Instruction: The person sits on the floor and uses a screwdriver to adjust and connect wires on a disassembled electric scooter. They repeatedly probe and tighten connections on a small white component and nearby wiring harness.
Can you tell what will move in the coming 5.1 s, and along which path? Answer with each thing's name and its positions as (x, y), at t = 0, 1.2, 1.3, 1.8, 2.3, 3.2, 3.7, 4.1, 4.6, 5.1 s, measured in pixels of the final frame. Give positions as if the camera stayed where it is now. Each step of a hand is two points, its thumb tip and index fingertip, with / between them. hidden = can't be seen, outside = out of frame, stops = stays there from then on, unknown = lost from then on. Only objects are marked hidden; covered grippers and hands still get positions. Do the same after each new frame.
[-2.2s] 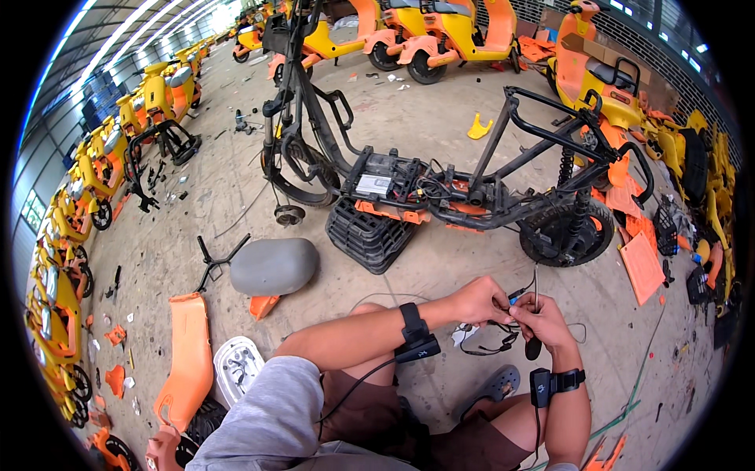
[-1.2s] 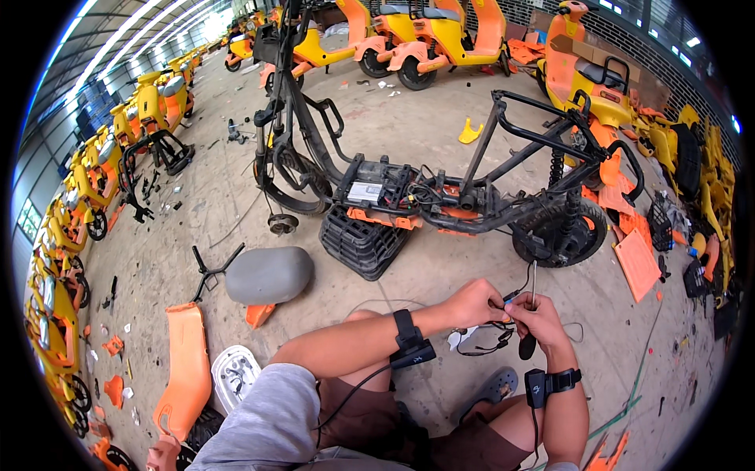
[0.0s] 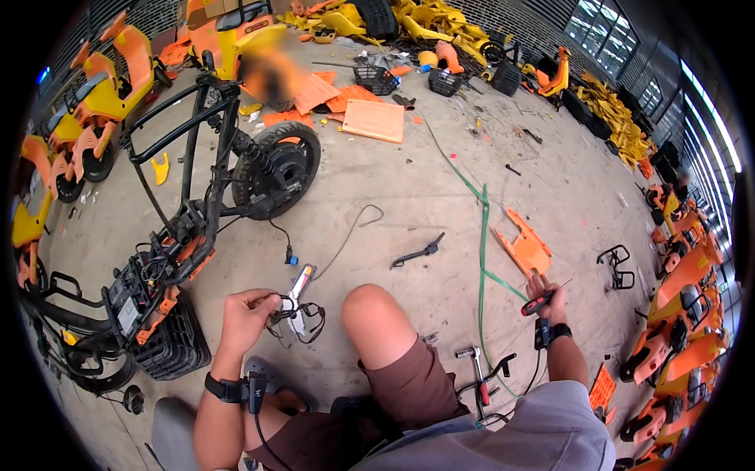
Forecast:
screwdriver with black and red handle: (543, 300) (284, 256) (287, 261) (299, 271) (297, 259) (292, 269) (291, 268) (294, 270) stops
black wiring harness: (297, 318) (280, 309) (282, 307) (283, 292) (275, 281) (282, 297) stops
left hand: (280, 297)/(280, 296) (260, 287)/(262, 294) (255, 283)/(257, 293) (257, 270)/(259, 270) (260, 274)/(258, 264) (262, 288)/(265, 285) stops
right hand: (550, 284)/(544, 273) (265, 245)/(257, 245) (265, 255)/(261, 257) (264, 271)/(268, 280) (266, 255)/(264, 259) (264, 277)/(268, 276) stops

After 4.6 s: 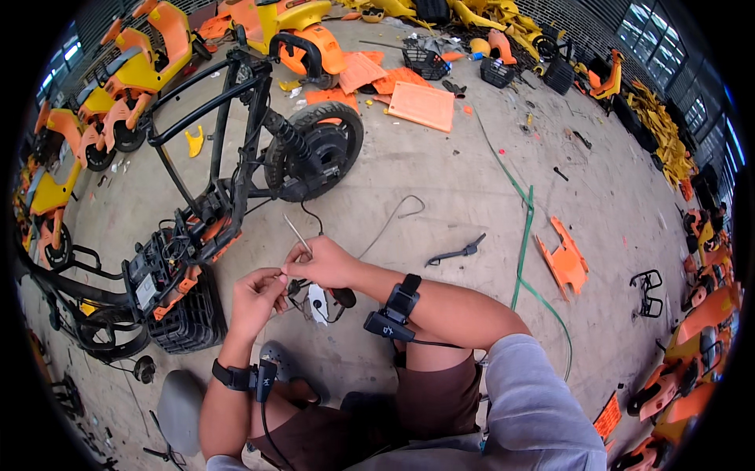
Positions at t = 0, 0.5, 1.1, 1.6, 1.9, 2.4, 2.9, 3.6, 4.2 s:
screwdriver with black and red handle: (320, 265) (322, 270) (318, 269) (318, 269) (321, 269) (338, 272) (336, 269) (332, 277) (316, 280)
black wiring harness: (304, 294) (302, 298) (299, 294) (306, 299) (308, 300) (316, 306) (311, 305) (315, 311) (306, 307)
left hand: (285, 280)/(288, 278) (285, 283)/(288, 280) (282, 281)/(286, 280) (289, 287)/(290, 287) (295, 289)/(296, 287) (306, 287)/(303, 280) (305, 285)/(306, 283) (301, 292)/(297, 288) (289, 294)/(289, 292)
right hand: (287, 271)/(293, 272) (285, 271)/(290, 274) (283, 270)/(290, 273) (286, 277)/(292, 274) (295, 280)/(298, 278) (303, 276)/(311, 275) (305, 274)/(311, 272) (297, 284)/(305, 281) (289, 286)/(296, 281)

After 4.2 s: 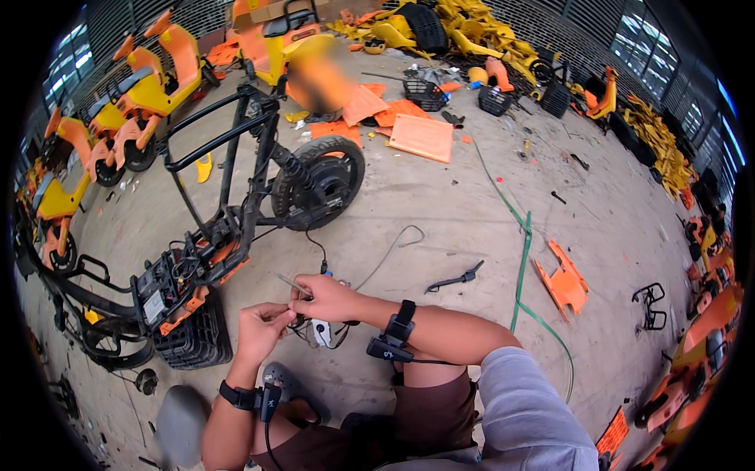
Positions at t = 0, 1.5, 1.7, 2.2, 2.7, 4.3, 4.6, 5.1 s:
screwdriver with black and red handle: (319, 300) (333, 282) stops
black wiring harness: (309, 325) (313, 312) (313, 314) (317, 310) (314, 306) (312, 307) (308, 304) (306, 304)
left hand: (294, 313)/(293, 311) (296, 295)/(294, 288) (294, 295)/(294, 287) (296, 297)/(296, 291) (294, 294)/(296, 290) (295, 295)/(294, 286) (290, 293)/(291, 284) (287, 293)/(288, 286)
right hand: (294, 305)/(300, 301) (302, 282)/(307, 284) (300, 281)/(305, 283) (301, 282)/(306, 283) (300, 280)/(305, 281) (300, 276)/(302, 282) (299, 282)/(297, 281) (302, 289)/(297, 283)

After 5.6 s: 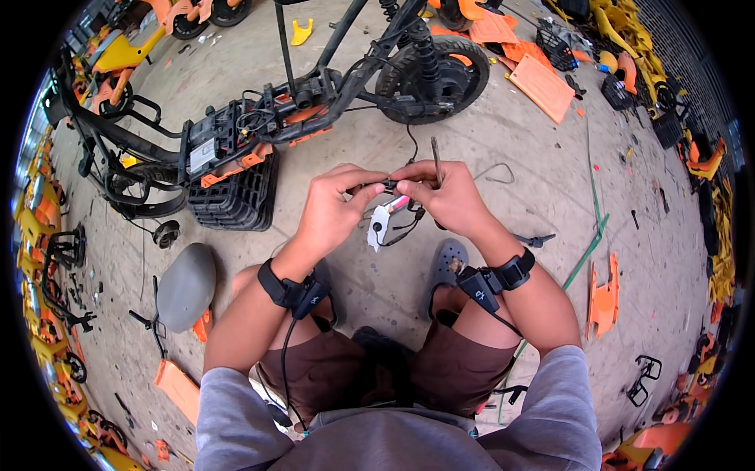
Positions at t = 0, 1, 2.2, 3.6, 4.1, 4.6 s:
screwdriver with black and red handle: (440, 192) (432, 195) (420, 207) (424, 191) (414, 196) (416, 198)
black wiring harness: (398, 205) (396, 234) (396, 241) (390, 218) (387, 226) (390, 226)
left hand: (379, 189)/(384, 177) (391, 209)/(391, 199) (378, 224)/(378, 218) (368, 197)/(368, 196) (367, 210)/(367, 207) (370, 207)/(370, 207)
right hand: (401, 186)/(395, 179) (403, 203)/(402, 198) (388, 217)/(386, 213) (393, 193)/(384, 187) (393, 200)/(381, 191) (395, 200)/(382, 192)

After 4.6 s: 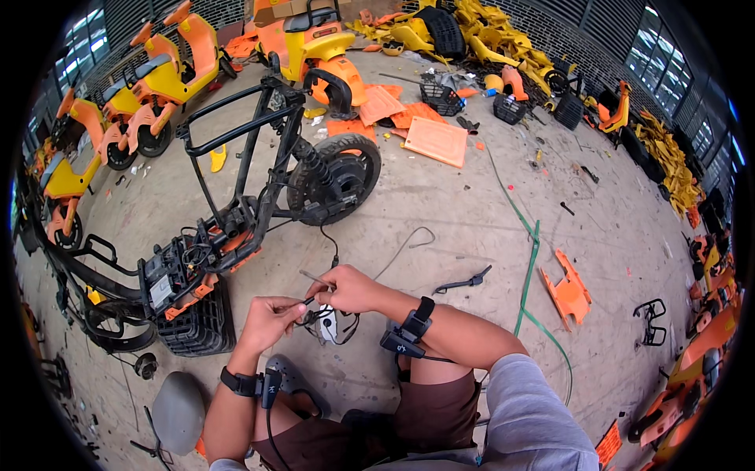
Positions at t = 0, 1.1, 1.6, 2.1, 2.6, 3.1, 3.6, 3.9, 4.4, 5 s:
left hand: (303, 308)/(305, 308) (298, 294)/(297, 292) (294, 291)/(296, 289) (296, 295)/(295, 291) (297, 296)/(295, 293) (297, 297)/(295, 295) (301, 296)/(299, 295) (302, 297)/(300, 296) (305, 296)/(304, 295) (303, 296)/(305, 290)
right hand: (321, 297)/(310, 293) (320, 290)/(311, 287) (317, 291)/(308, 287) (316, 287)/(307, 284) stops

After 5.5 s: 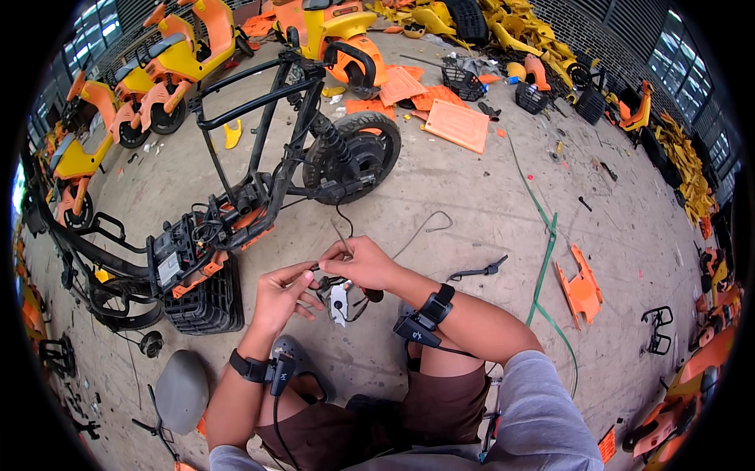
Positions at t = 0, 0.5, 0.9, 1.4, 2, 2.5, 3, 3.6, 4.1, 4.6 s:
screwdriver with black and red handle: (356, 264) (359, 261) (373, 269) (368, 261) (351, 268) (344, 264) (336, 258) (473, 245) (482, 287) (489, 324)
left hand: (311, 274)/(316, 267) (315, 271)/(316, 270) (332, 269)/(332, 264) (334, 271)/(330, 266) (324, 282)/(322, 282) (303, 270)/(304, 273) (301, 261)/(301, 262) (298, 265)/(298, 264) (312, 268)/(311, 267) (293, 255)/(293, 256)
right hand: (323, 266)/(325, 266) (326, 264)/(327, 264) (341, 256)/(343, 258) (337, 258)/(340, 260) (325, 272)/(328, 272) (318, 265)/(319, 267) (311, 258)/(311, 261) (451, 235)/(446, 250) (506, 441)/(505, 454) (482, 291)/(475, 292)

